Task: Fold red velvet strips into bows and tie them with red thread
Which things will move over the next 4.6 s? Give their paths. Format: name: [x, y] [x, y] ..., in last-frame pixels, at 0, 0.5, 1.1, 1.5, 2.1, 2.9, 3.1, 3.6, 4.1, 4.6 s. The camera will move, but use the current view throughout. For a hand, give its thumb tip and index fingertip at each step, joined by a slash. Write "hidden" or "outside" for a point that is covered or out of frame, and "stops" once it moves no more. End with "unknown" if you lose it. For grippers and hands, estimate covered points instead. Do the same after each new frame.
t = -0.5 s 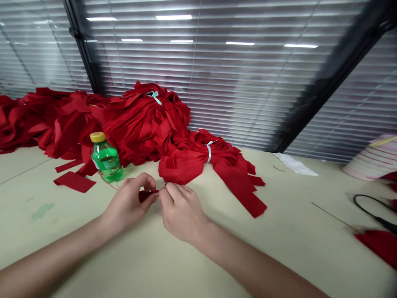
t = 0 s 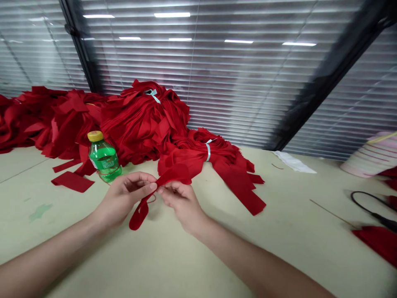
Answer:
red velvet bow: [157, 185] [165, 205] [157, 188] [162, 196] [168, 203] [165, 193] [169, 201] [204, 231] [230, 208] [226, 219]
red thread: [109, 184] [112, 186] [108, 183] [108, 184] [118, 188] [126, 195] stops
left hand: [159, 186]/[157, 186] [157, 204]/[161, 209] [159, 187]/[153, 186] [163, 197]/[160, 197] [163, 205]/[166, 188] [167, 192]/[169, 196] [171, 200]/[172, 207] [210, 231]/[207, 242] [233, 206]/[233, 213] [225, 232]/[214, 238]
right hand: [159, 188]/[162, 194] [166, 202]/[167, 206] [164, 192]/[165, 202] [162, 180]/[161, 187] [172, 210]/[170, 204] [185, 166]/[188, 172] [176, 196]/[178, 208] [204, 234]/[209, 239] [236, 201]/[233, 213] [238, 206]/[229, 204]

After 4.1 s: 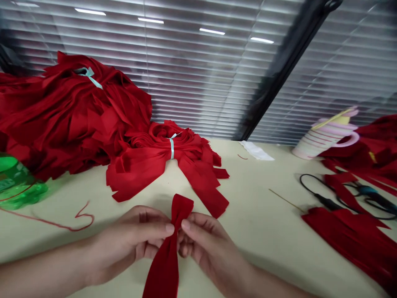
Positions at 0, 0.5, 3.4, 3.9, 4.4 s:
red velvet bow: [176, 229] [175, 241] [167, 239] [168, 243] [166, 243]
left hand: [177, 229]/[178, 236] [172, 260]/[164, 265] unknown
right hand: [183, 218]/[182, 233] [186, 224]/[182, 219] [211, 234]/[205, 241] [216, 239]/[212, 246] [216, 239]/[216, 250]

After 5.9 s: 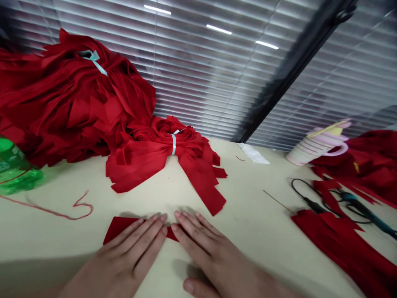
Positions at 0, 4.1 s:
red velvet bow: [169, 232] [165, 223]
left hand: [149, 281]/[170, 235] [97, 271]/[116, 257]
right hand: [187, 281]/[173, 227] [243, 279]/[241, 247]

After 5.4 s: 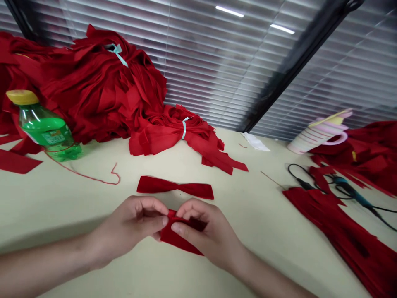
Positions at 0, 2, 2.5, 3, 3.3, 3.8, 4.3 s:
red velvet strip: [180, 234] [154, 219] [155, 222] [147, 214] [150, 218] stops
left hand: [172, 218]/[170, 222] [116, 200]/[106, 210] unknown
right hand: [174, 223]/[179, 223] [197, 219]/[189, 217] [209, 227]/[205, 236] [208, 230]/[208, 241] [208, 231]/[207, 239] [213, 230]/[206, 239] [215, 215]/[210, 222]

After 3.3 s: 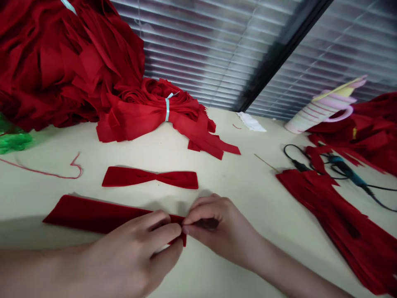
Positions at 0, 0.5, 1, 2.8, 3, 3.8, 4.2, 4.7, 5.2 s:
red velvet strip: [115, 217] [115, 217] [112, 219] [137, 237] [123, 223] [70, 229] [79, 224] [147, 214] [157, 220]
left hand: [166, 255]/[181, 254] [176, 268]/[183, 244] [170, 272]/[185, 245] [120, 231]/[144, 216] [56, 219]/[77, 196] [40, 225]/[44, 220] [55, 205]/[65, 195] unknown
right hand: [186, 226]/[184, 235] [192, 225]/[182, 236] [196, 207]/[189, 215] [205, 215]/[204, 223] [184, 216]/[178, 224] [68, 223]/[59, 221] [80, 199]/[78, 178] [243, 216]/[241, 200] [261, 210]/[248, 212]

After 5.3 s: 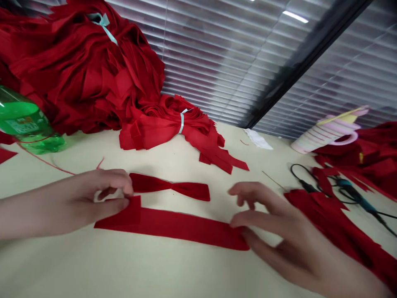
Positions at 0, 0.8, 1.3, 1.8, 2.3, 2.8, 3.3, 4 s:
red velvet strip: [177, 225] [172, 226] [168, 223] [169, 224] [176, 224] [180, 223] [176, 213] [167, 209]
left hand: [127, 202]/[128, 205] [150, 219]/[155, 226] [149, 218]/[152, 227] [149, 218]/[151, 229] [168, 215]/[170, 219] [168, 237]/[177, 232] [156, 231]/[171, 225] [117, 210]/[132, 209]
right hand: [249, 228]/[234, 231] [190, 226]/[181, 219] [183, 234]/[177, 229] [184, 236]/[176, 230] [186, 236]/[189, 228] [183, 233]/[178, 229] [222, 208]/[215, 208] [214, 218]/[204, 212]

